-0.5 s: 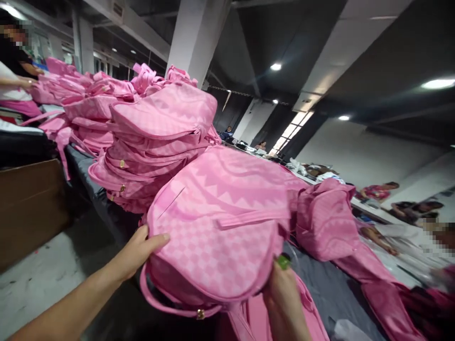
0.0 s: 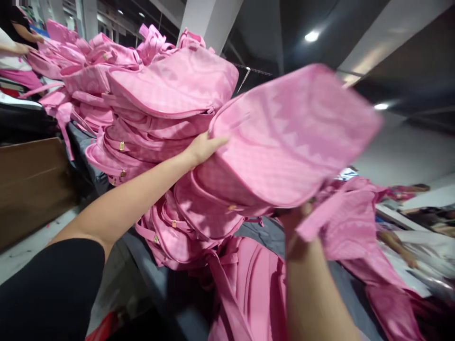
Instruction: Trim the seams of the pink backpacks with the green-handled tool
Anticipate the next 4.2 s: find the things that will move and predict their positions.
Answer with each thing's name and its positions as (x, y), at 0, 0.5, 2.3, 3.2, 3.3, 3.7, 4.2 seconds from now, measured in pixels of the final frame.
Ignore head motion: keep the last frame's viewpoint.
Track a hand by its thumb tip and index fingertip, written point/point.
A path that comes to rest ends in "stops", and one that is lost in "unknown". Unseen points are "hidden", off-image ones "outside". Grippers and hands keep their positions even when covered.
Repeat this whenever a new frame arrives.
green-handled trimming tool: (281, 250) (268, 236) outside outside outside outside outside
pink patterned backpack: (250, 289) (250, 289) outside outside outside outside outside
pink patterned backpack: (288, 142) (185, 98) hidden hidden hidden hidden hidden
left hand: (227, 142)/(226, 138) (199, 187)/(192, 166) outside outside outside outside outside

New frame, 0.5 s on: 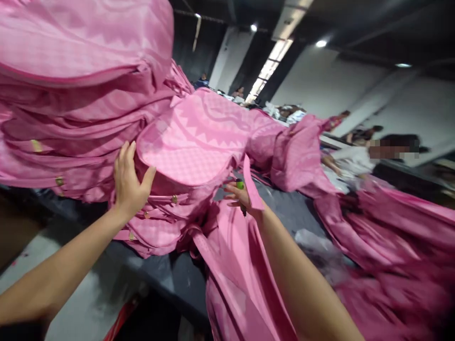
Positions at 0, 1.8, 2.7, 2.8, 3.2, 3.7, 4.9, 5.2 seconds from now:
green-handled trimming tool: (241, 191) outside outside outside outside outside outside outside
pink patterned backpack: (242, 275) (235, 319) outside (274, 336) (278, 323) (286, 312) (275, 310) (272, 323)
left hand: (158, 168)/(143, 146) outside (300, 283)/(282, 269) (299, 280)/(283, 262) (289, 336)/(283, 314) (300, 332)/(286, 323) (294, 326)/(284, 317) (279, 310)/(279, 287)
right hand: (225, 184)/(226, 183) outside outside outside outside (312, 337)/(303, 336) (306, 321)/(302, 330) outside/(304, 338)

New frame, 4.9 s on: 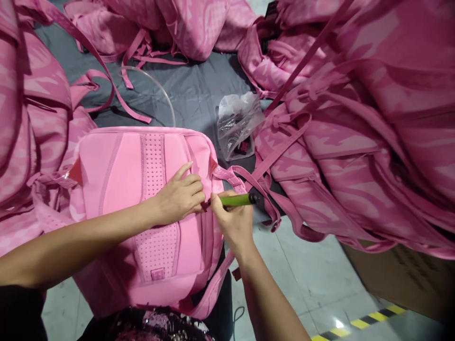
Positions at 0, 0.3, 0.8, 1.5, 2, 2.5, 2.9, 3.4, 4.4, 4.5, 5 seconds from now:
green-handled trimming tool: (235, 200) (242, 216) (241, 249) (219, 253) (221, 238) (207, 236) (231, 215) (207, 211) (198, 212) (199, 214) (195, 214)
pink patterned backpack: (151, 223) (154, 229) (157, 305) (170, 274) (170, 258) (167, 255) (161, 249) (161, 245) (165, 247) (167, 250) (176, 247)
left hand: (204, 203)/(198, 202) (193, 200)/(190, 180) (193, 212)/(185, 204) (181, 213)/(209, 161) (187, 197)/(205, 161) (183, 190)/(199, 157) (180, 189)/(199, 157) (183, 185)/(199, 157) (181, 184)/(197, 157) (174, 192)/(197, 158) (160, 189)/(185, 156)
right hand: (210, 193)/(210, 202) (215, 207)/(215, 205) (200, 223)/(198, 197) (196, 239)/(189, 219) (201, 229)/(199, 209) (193, 229)/(181, 210) (209, 208)/(208, 192) (197, 212)/(187, 210) (188, 212)/(181, 214) (189, 213)/(180, 208) (188, 211)/(175, 206)

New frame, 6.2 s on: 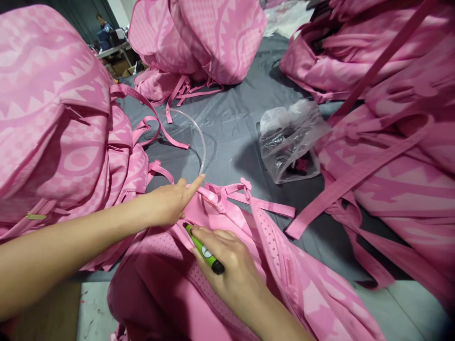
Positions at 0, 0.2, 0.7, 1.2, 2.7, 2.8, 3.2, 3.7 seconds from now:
green-handled trimming tool: (204, 249) (203, 248) (205, 245) (200, 244) (336, 167) (353, 183) (279, 308) (239, 231)
pink patterned backpack: (217, 279) (218, 279) (216, 274) (213, 279) (209, 276) (204, 292) (190, 331) (205, 303)
small black card tag: hidden hidden hidden hidden (309, 167) (312, 171) (206, 249) (207, 225)
left hand: (180, 211)/(202, 177) (179, 209)/(202, 178) (177, 205)/(203, 178) (177, 205)/(202, 179) (184, 208)/(204, 178) (199, 204)/(207, 176) (207, 241)/(213, 245) (175, 232)/(182, 222)
right hand: (197, 246)/(186, 233) (197, 241)/(186, 228) (196, 241)/(188, 226) (194, 240)/(187, 226) (333, 169)/(324, 170) (338, 177)/(324, 176) (237, 273)/(220, 249) (237, 229)/(220, 223)

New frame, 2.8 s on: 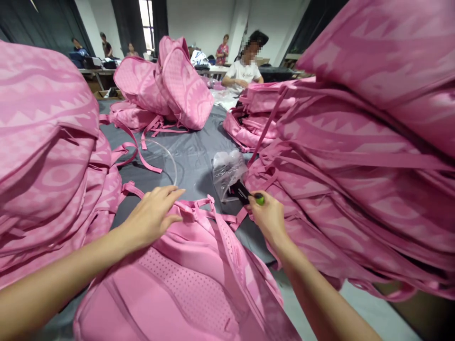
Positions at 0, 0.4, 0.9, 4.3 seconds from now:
green-handled trimming tool: (258, 199) (225, 259) (203, 232) (81, 151)
pink patterned backpack: (181, 279) (175, 301) (181, 294) outside
small black card tag: (241, 192) (184, 243) (181, 231) hidden
left hand: (178, 213)/(183, 193) (185, 237)/(189, 239) (154, 241)/(161, 231) (23, 144)/(6, 118)
right hand: (252, 196)/(247, 195) (205, 250)/(195, 236) (202, 231)/(191, 228) (38, 118)/(53, 112)

